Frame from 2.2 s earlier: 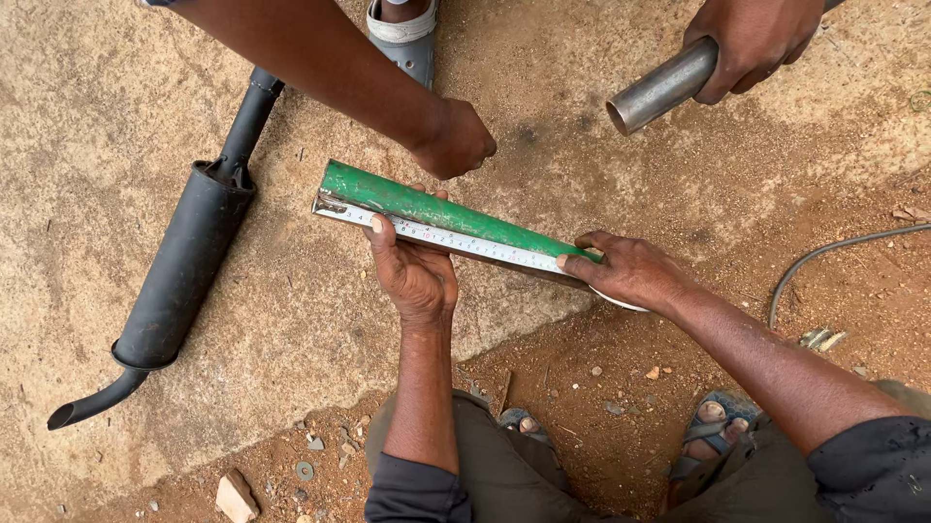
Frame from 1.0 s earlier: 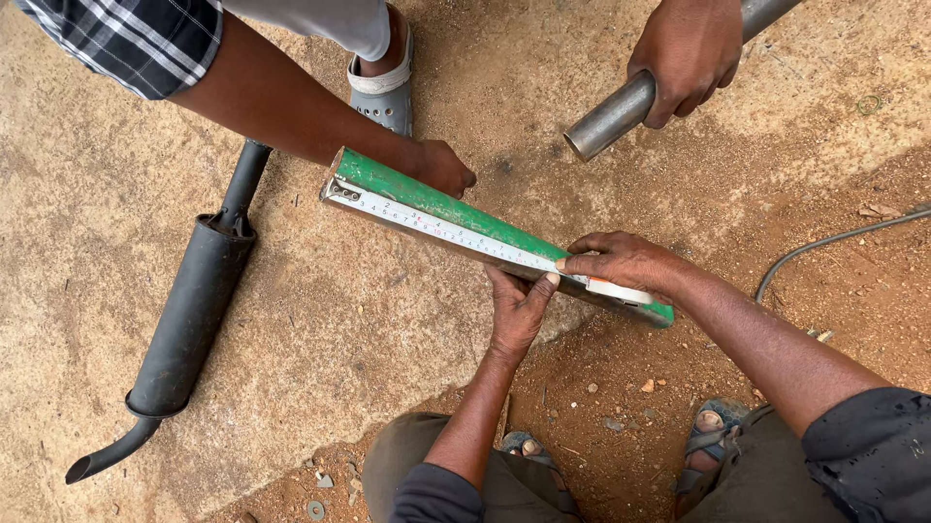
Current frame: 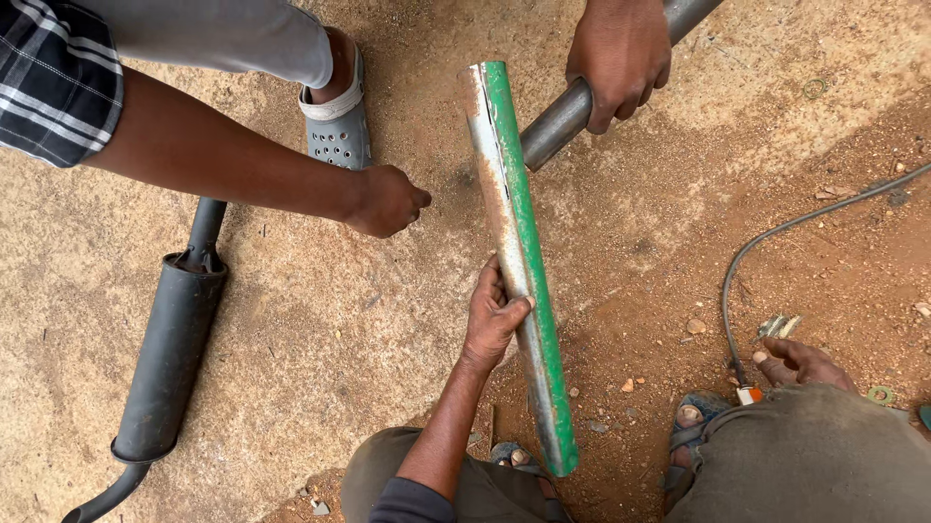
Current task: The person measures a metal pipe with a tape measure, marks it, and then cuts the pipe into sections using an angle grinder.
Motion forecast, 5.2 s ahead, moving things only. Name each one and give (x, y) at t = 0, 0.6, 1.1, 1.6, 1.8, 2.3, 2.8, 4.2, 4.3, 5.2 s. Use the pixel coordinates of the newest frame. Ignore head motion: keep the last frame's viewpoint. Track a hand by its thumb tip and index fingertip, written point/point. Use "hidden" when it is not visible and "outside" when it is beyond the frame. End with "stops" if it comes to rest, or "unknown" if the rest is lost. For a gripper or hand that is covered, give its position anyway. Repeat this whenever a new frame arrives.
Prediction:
green and silver metal pipe: (522, 270) (525, 309) (554, 283) (553, 252) (546, 250) (537, 259) (537, 259) (538, 254) (538, 254) (545, 255)
orange and white tape measure: (751, 395) (736, 430) stops
teal angle grinder: hidden outside outside outside (920, 387) outside outside (666, 296) (658, 289) (639, 274)
left hand: (528, 304)/(502, 252) (520, 344)/(521, 284) (550, 309)/(548, 259) (540, 276)/(525, 246) (536, 273)/(521, 245) outside outside (497, 315)/(485, 281) stops
right hand: (759, 359)/(767, 342) (927, 441)/outside outside outside (909, 391)/(904, 374) outside outside (640, 327)/(681, 258) (634, 320)/(673, 248) (618, 303)/(648, 236)

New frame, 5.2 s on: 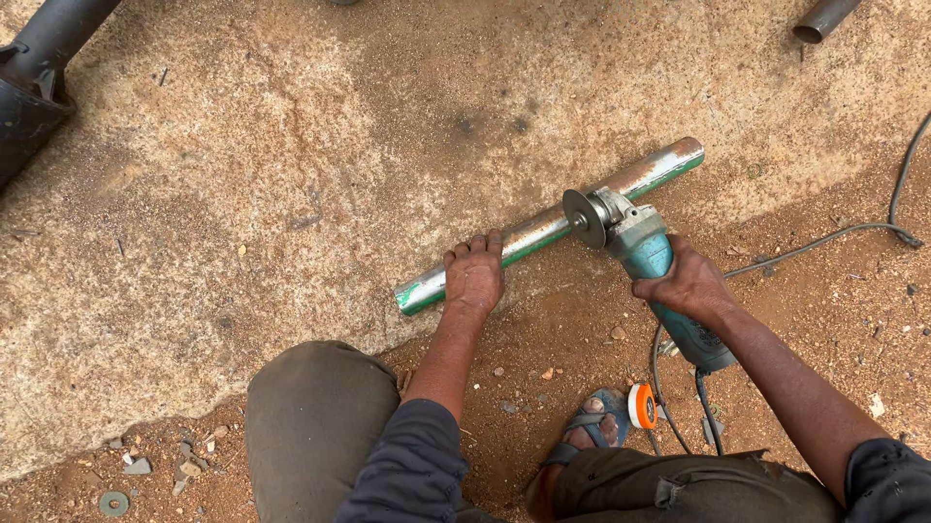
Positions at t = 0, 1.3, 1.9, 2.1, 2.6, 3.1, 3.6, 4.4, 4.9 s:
left hand: (487, 266)/(492, 231) (493, 267)/(494, 230) (490, 269)/(496, 233) (490, 268)/(498, 233) (503, 273)/(499, 235) (495, 271)/(499, 236) (500, 271)/(498, 238) (521, 283)/(506, 253) (513, 277)/(504, 250)
right hand: (639, 290)/(668, 241) (637, 286)/(664, 242) (642, 291)/(663, 245) (644, 295)/(664, 246) (641, 294)/(667, 247) (643, 300)/(667, 252) (637, 295)/(663, 247) (648, 307)/(672, 258) (643, 306)/(671, 255)

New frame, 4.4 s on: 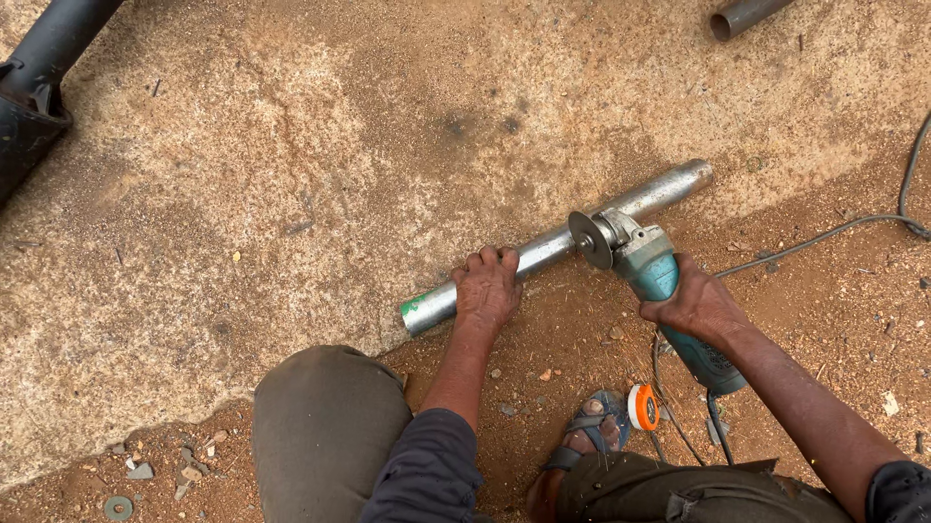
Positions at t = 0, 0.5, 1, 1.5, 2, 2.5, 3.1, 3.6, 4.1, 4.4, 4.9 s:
green and silver metal pipe: (557, 244) (555, 244) (558, 245) (562, 245) (552, 232) (543, 218) (549, 237) (555, 232) stops
teal angle grinder: (663, 291) (659, 288) (656, 282) (662, 289) (677, 295) (691, 315) (696, 319) (658, 284) stops
left hand: (521, 287)/(506, 257) (514, 281)/(504, 254) (505, 274)/(504, 255) (504, 274)/(505, 256) (518, 273)/(501, 245) (486, 256)/(502, 225) (495, 266)/(513, 234) (509, 273)/(501, 233) stops
right hand: (649, 310)/(673, 261) (644, 310)/(672, 258) (641, 305)/(669, 256) (647, 310)/(673, 260) (659, 319)/(684, 275) (675, 338)/(706, 289) (676, 339)/(705, 292) (642, 305)/(670, 258) stops

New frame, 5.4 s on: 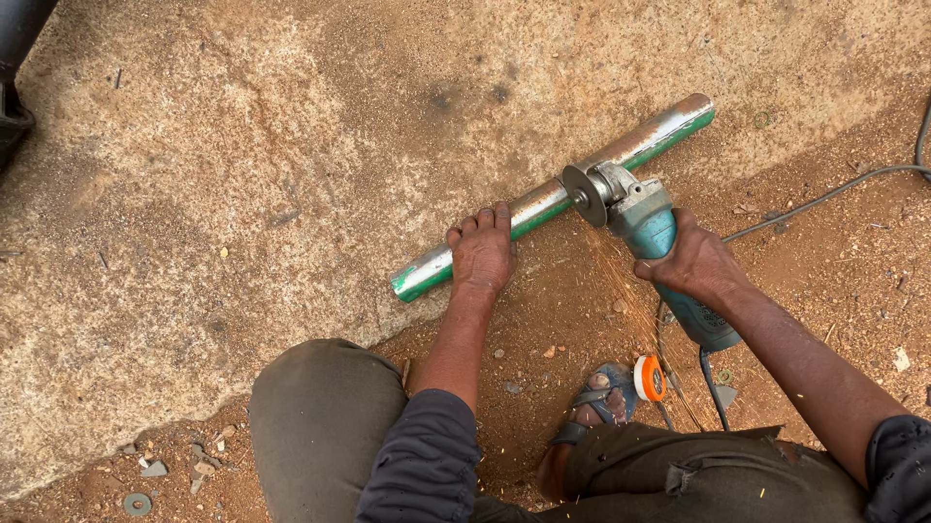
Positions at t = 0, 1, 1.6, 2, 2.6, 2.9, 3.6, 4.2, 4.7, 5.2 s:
green and silver metal pipe: (554, 198) (556, 200) (535, 194) (532, 192) (542, 201) stops
teal angle grinder: (659, 247) (660, 256) (675, 286) (666, 282) (651, 239) (648, 229) (645, 232) (647, 232) (649, 240) (649, 249)
left hand: (508, 245)/(499, 205) (510, 248)/(500, 208) (501, 248)/(492, 200) (486, 240)/(487, 193) (496, 246)/(495, 204) (497, 249)/(499, 207) (500, 251)/(500, 207) (500, 249)/(500, 206) (498, 247)/(499, 208) (493, 245)/(496, 206)
right hand: (643, 271)/(673, 218) (643, 279)/(672, 229) (660, 309)/(681, 259) (653, 305)/(678, 249) (637, 265)/(662, 212) (633, 256)/(660, 203) (631, 259)/(655, 202) (631, 258)/(657, 203) (635, 266)/(662, 209) (634, 274)/(663, 218)

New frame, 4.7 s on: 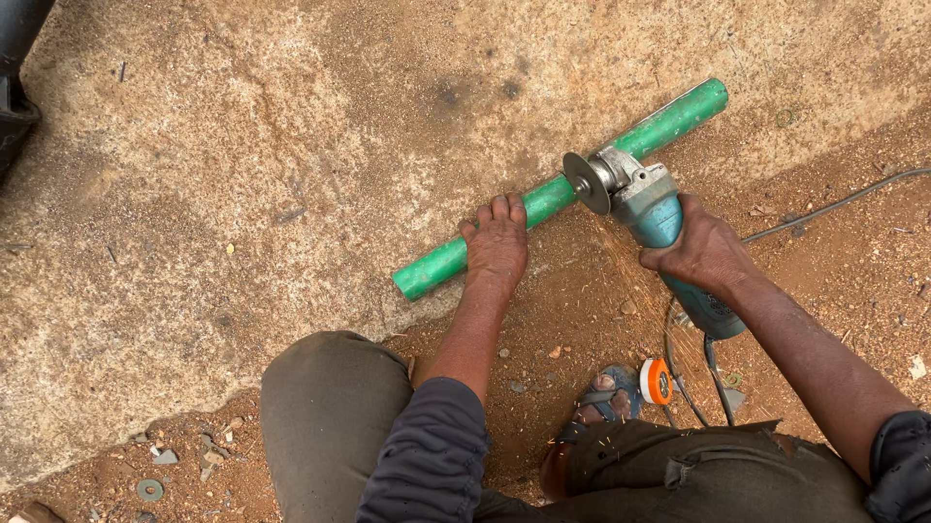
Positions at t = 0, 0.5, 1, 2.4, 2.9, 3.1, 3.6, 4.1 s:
green and silver metal pipe: (561, 190) (557, 187) (559, 187) (539, 177) stops
teal angle grinder: (663, 232) (663, 242) (664, 246) (670, 268) (662, 250) (662, 250) (656, 251) (654, 246)
left hand: (507, 236)/(509, 195) (502, 234)/(506, 194) (504, 234)/(508, 193) (508, 233)/(493, 184) (500, 228)/(492, 179) (502, 227)/(490, 178) (495, 226)/(490, 178) (489, 223)/(491, 179)
right hand: (647, 259)/(679, 201) (646, 268)/(680, 210) (648, 271)/(678, 217) (654, 295)/(684, 236) (646, 277)/(677, 219) (645, 277)/(676, 218) stops

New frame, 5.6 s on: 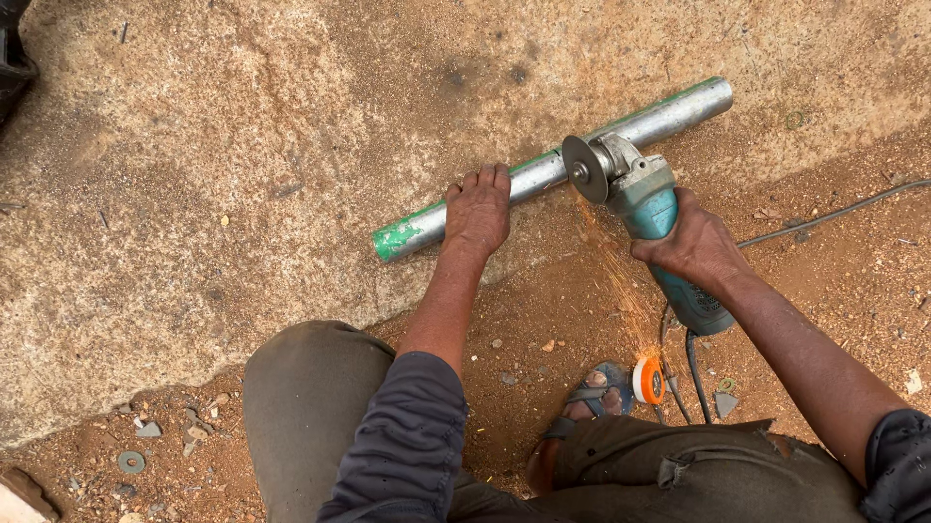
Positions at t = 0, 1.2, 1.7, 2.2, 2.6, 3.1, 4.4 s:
green and silver metal pipe: (553, 170) (551, 170) (550, 173) (547, 167) (579, 116) (563, 185) (592, 255)
teal angle grinder: (656, 224) (649, 218) (646, 223) (713, 288) (742, 354) (724, 358) (705, 352)
left hand: (491, 209)/(500, 167) (486, 207)/(498, 168) (487, 207)/(497, 168) (486, 206)/(495, 165) (530, 186)/(520, 125) (551, 237)/(531, 225) (548, 289)/(541, 274)
right hand: (638, 254)/(675, 194) (631, 247)/(671, 191) (630, 247)/(666, 195) (685, 302)/(720, 264) (717, 365)/(755, 331) (702, 372)/(746, 330) (685, 381)/(713, 326)

